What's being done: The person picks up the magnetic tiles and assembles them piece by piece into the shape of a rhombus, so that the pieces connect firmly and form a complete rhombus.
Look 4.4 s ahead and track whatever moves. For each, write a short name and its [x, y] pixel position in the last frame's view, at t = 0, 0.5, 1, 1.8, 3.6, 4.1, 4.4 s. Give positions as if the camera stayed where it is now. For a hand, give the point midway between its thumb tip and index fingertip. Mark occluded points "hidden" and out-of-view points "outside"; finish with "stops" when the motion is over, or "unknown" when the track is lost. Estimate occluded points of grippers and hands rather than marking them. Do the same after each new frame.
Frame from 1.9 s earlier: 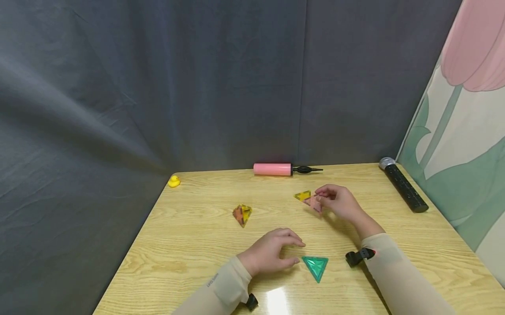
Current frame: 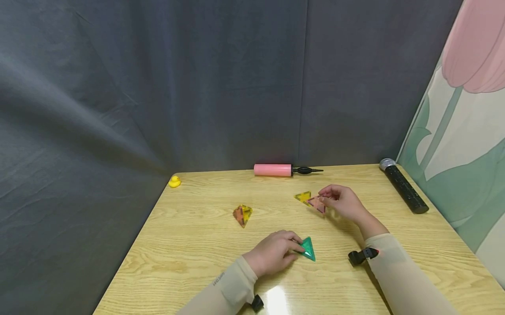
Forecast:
green triangular magnetic tile: [307, 249] [298, 240] [292, 235] stops
red triangular magnetic tile: [318, 204] [316, 204] [313, 203] [309, 205] [298, 216] [296, 218] [295, 220]
left hand: [308, 255] [299, 242] [293, 237] stops
right hand: [326, 197] [326, 200] [324, 200] [320, 201] [306, 212] [303, 214] [302, 215]

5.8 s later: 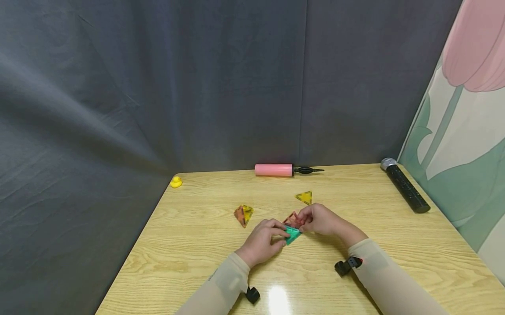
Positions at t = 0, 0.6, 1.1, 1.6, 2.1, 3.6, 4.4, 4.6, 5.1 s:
right hand: [305, 227] [303, 229] [303, 230] [303, 231] [306, 228] [313, 197] stops

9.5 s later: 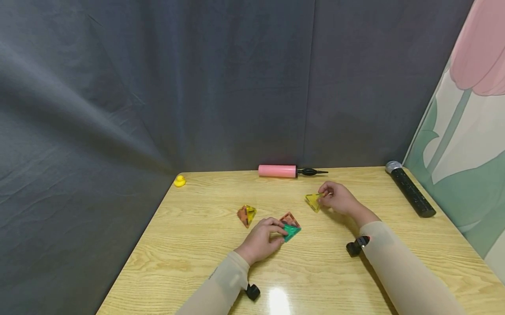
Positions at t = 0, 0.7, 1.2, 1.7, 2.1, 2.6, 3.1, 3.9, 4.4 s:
yellow triangular magnetic tile: [313, 201] [314, 200] [316, 197] [315, 195] [313, 192] [309, 193] [306, 200] [305, 212] [303, 221]
right hand: [324, 198] [324, 199] [326, 198] [326, 196] [324, 194] [321, 196] [317, 201] [317, 212] [314, 219]

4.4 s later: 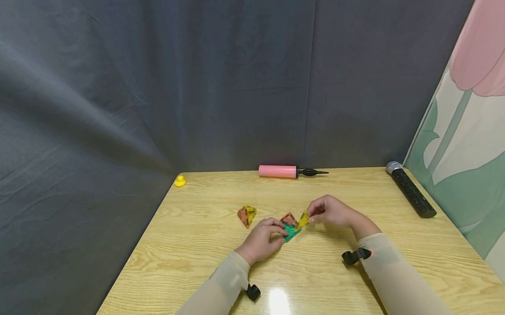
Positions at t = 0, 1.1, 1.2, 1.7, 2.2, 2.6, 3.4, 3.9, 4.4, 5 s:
yellow triangular magnetic tile: [303, 221] [299, 227] [299, 227] [298, 228] [296, 229] stops
right hand: [314, 220] [309, 224] [309, 224] [308, 225] [306, 227] stops

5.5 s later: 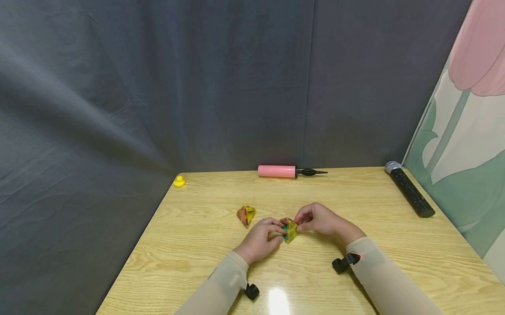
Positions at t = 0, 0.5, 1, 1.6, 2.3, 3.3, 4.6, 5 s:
green triangular magnetic tile: [286, 231] [285, 229] [285, 227] [286, 225] [288, 221] [288, 221] [286, 225] [286, 226]
red and yellow magnetic tile pyramid: [246, 215] [246, 215] [246, 215] [246, 215] [247, 215] [252, 219] [266, 225] [269, 225]
left hand: [290, 235] [283, 224] [255, 203] [246, 204] [250, 212] [256, 216] [271, 223] [273, 224]

